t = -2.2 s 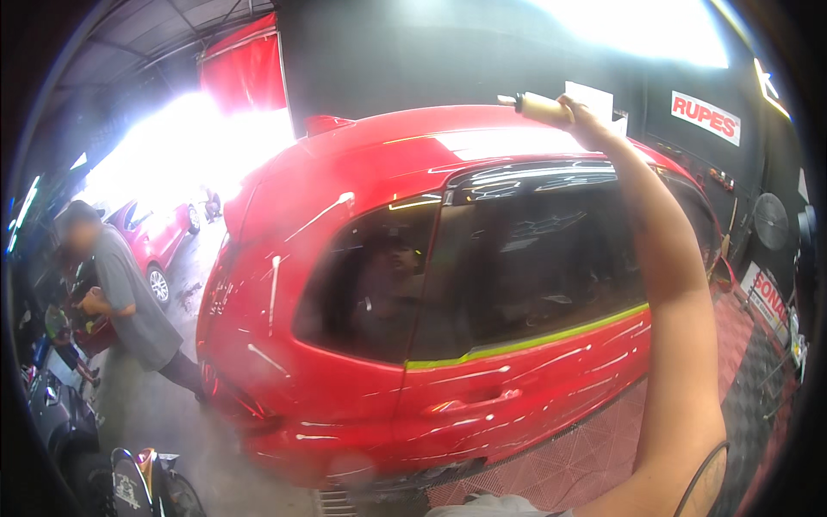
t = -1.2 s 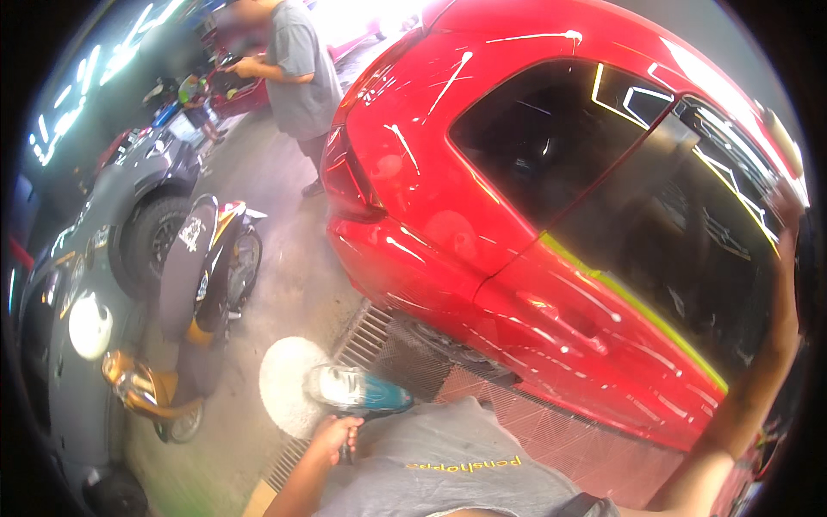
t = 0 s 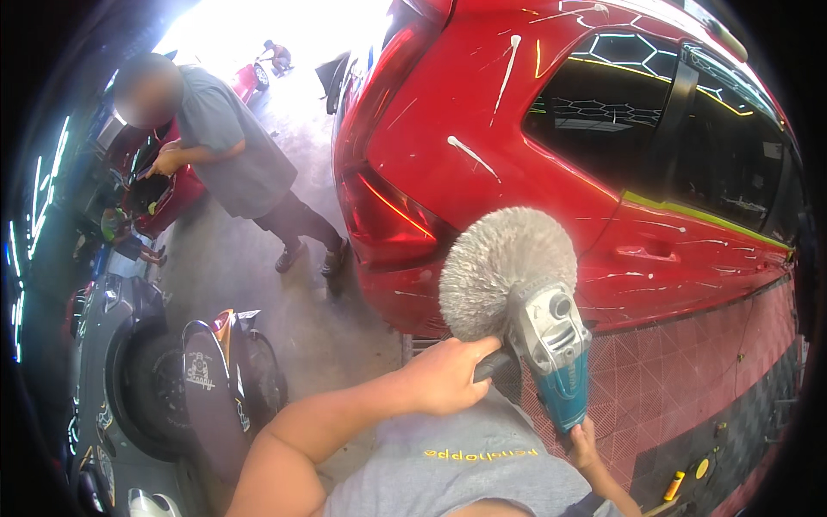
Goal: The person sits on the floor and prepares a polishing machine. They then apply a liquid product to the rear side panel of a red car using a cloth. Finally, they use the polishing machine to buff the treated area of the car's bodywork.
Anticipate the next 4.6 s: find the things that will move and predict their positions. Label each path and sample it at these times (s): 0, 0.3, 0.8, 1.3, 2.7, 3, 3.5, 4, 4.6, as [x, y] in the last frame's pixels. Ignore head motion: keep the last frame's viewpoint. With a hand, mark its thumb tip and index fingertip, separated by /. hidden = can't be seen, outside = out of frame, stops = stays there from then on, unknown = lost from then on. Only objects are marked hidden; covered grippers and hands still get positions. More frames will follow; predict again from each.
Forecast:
teal rotary polisher with wool pad: [552, 340] [537, 326] [471, 246] [490, 211] [546, 151] [610, 92] [436, 91] [612, 72] [450, 138]
left hand: [487, 384]/[493, 356] [464, 352]/[476, 323] [393, 244]/[403, 215] [399, 206]/[413, 175] [454, 170]/[466, 138] [525, 102]/[539, 77] [360, 162]/[368, 143] [529, 86]/[543, 78] [373, 199]/[379, 183]
right hand: [580, 425]/[558, 419] [547, 417]/[525, 406] [469, 353]/[462, 341] [472, 338]/[467, 320] [583, 325]/[564, 312] [706, 273]/[672, 286] [608, 226]/[601, 243] [733, 265]/[699, 291] [601, 272]/[594, 275]

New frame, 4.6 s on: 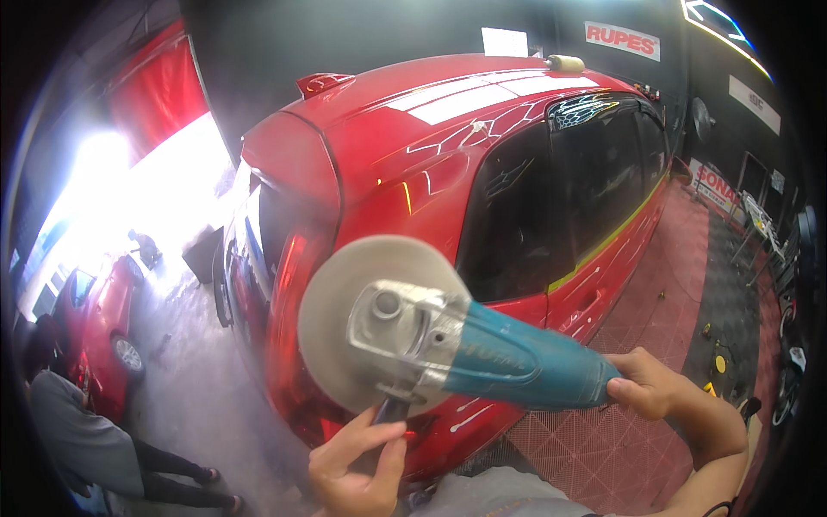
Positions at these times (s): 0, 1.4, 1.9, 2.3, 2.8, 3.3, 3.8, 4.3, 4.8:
teal rotary polisher with wool pad: [433, 344] [478, 383] [481, 354] [498, 296] [443, 460] [474, 322] [477, 368] [483, 339] [467, 367]
left hand: [397, 440]/[392, 422] [426, 430]/[409, 402] [411, 396]/[399, 363] [426, 330]/[414, 301] [389, 505]/[376, 484] [402, 373]/[388, 340] [409, 414]/[394, 385] [413, 384]/[400, 355] [404, 417]/[393, 388]
right hand: [611, 382]/[591, 376] [512, 481]/[520, 434] [502, 471]/[542, 417] [542, 431]/[561, 382] outside/[498, 485] [558, 450]/[554, 403] [507, 479]/[536, 424] [514, 459]/[535, 412] [496, 476]/[524, 426]

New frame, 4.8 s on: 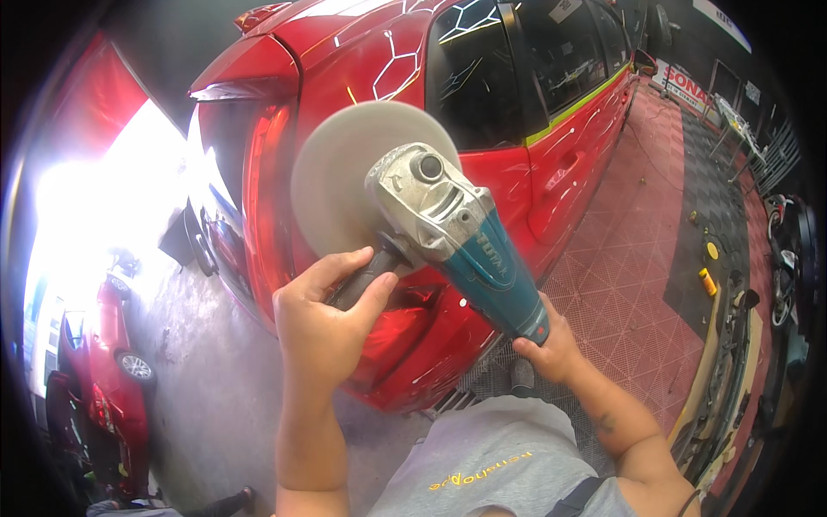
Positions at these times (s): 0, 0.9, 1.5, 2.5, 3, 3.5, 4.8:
teal rotary polisher with wool pad: [442, 220] [407, 304] [443, 159] [414, 164] [415, 116] [369, 359] [524, 282]
left hand: [387, 281]/[368, 255] [362, 370]/[340, 350] [388, 250]/[362, 216] [375, 273]/[363, 246] [366, 211]/[344, 174] [339, 438]/[321, 420] [514, 309]/[513, 285]
right hand: [509, 346]/[522, 288] [504, 388]/[513, 320] [579, 282]/[577, 220] [599, 259]/[587, 188] [583, 225]/[576, 180] [493, 427]/[489, 363] [515, 374]/[526, 347]

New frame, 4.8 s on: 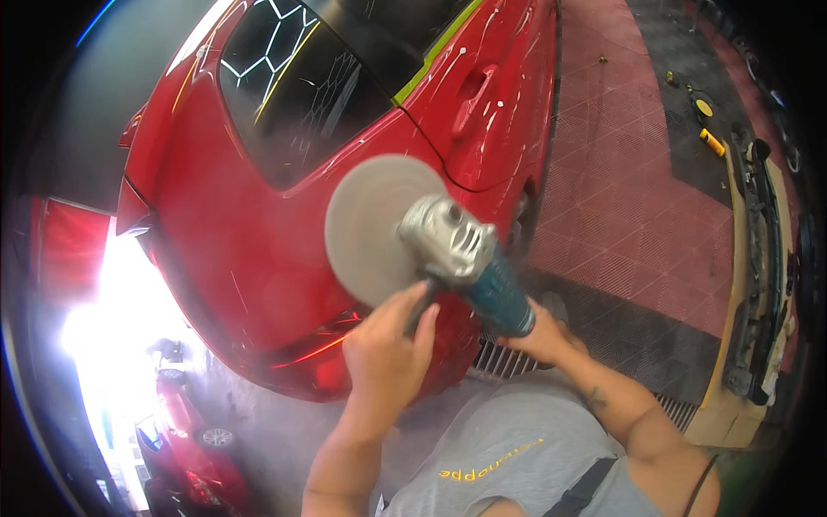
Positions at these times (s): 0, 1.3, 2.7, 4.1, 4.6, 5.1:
teal rotary polisher with wool pad: [461, 256] [475, 210] [326, 262] [234, 157] [268, 201] [223, 107]
left hand: [432, 311]/[418, 288] [443, 270]/[427, 245] [295, 355]/[270, 340] [204, 256]/[192, 239] [244, 301]/[227, 286] [210, 205]/[200, 197]
right hand: [500, 344]/[509, 308] [517, 312]/[523, 276] [487, 312]/[465, 260] [446, 215]/[440, 186] [466, 272]/[462, 220] [457, 109]/[464, 77]

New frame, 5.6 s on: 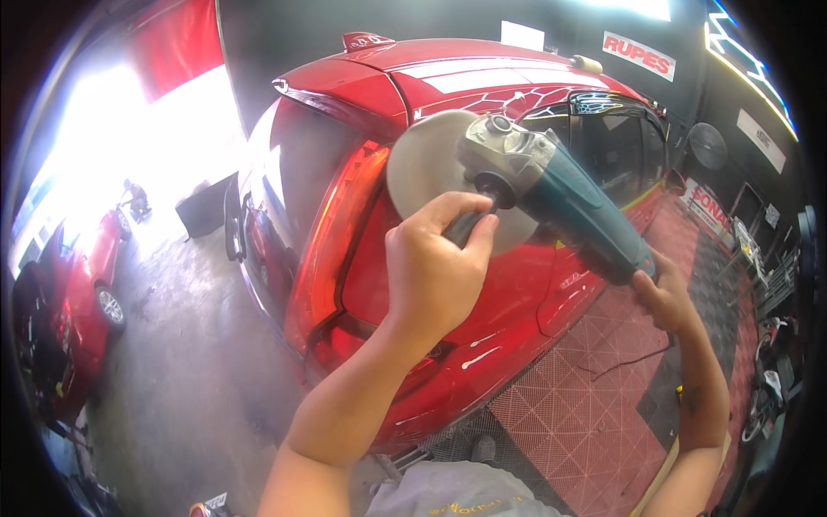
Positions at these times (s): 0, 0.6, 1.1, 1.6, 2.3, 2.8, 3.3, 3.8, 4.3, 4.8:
teal rotary polisher with wool pad: [525, 165] [523, 202] [540, 138] [516, 127] [514, 127] [565, 114] [559, 101] [548, 126] [560, 121] [565, 110]
left hand: [487, 220]/[483, 207] [478, 238]/[470, 218] [497, 105]/[481, 88] [519, 221]/[490, 211] [521, 172]/[525, 172] [582, 147]/[581, 160] [573, 134]/[571, 146] [576, 165]/[563, 166] [588, 158]/[570, 161] [585, 146]/[571, 153]
right hand: [632, 272]/[623, 250] [573, 344]/[574, 309] [507, 299]/[527, 259] [537, 298]/[550, 237] [541, 309]/[546, 244] [588, 266]/[578, 217] [548, 242]/[559, 194] [547, 273]/[554, 218] [554, 264]/[558, 213] [564, 255]/[559, 208]

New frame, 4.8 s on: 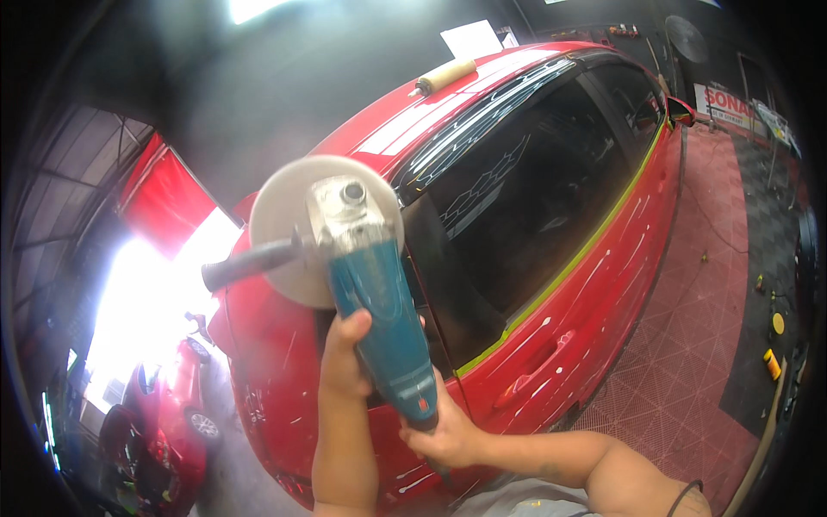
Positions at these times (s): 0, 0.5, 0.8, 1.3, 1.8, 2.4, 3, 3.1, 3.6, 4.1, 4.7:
teal rotary polisher with wool pad: [357, 240] [352, 217] [334, 312] [358, 249] [226, 377] [358, 155] [217, 332] [207, 351] [256, 263] [303, 313] [353, 299]
left hand: [359, 313]/[396, 289] [354, 290]/[398, 275] [345, 380]/[377, 324] [367, 321]/[414, 293] [235, 419]/[268, 367] [373, 138]/[421, 124] [222, 342]/[257, 299] [199, 360]/[237, 323] [262, 256]/[302, 233] [318, 360]/[369, 331] [374, 368]/[398, 335]
right hand: [403, 432]/[409, 364] [404, 418]/[412, 344] [419, 468]/[422, 389] [442, 439]/[442, 365] [362, 492]/[342, 409] [536, 147]/[554, 228] [308, 391]/[357, 370] [275, 434]/[315, 379] [366, 444]/[405, 303] [462, 482]/[459, 383] [467, 456]/[483, 377]

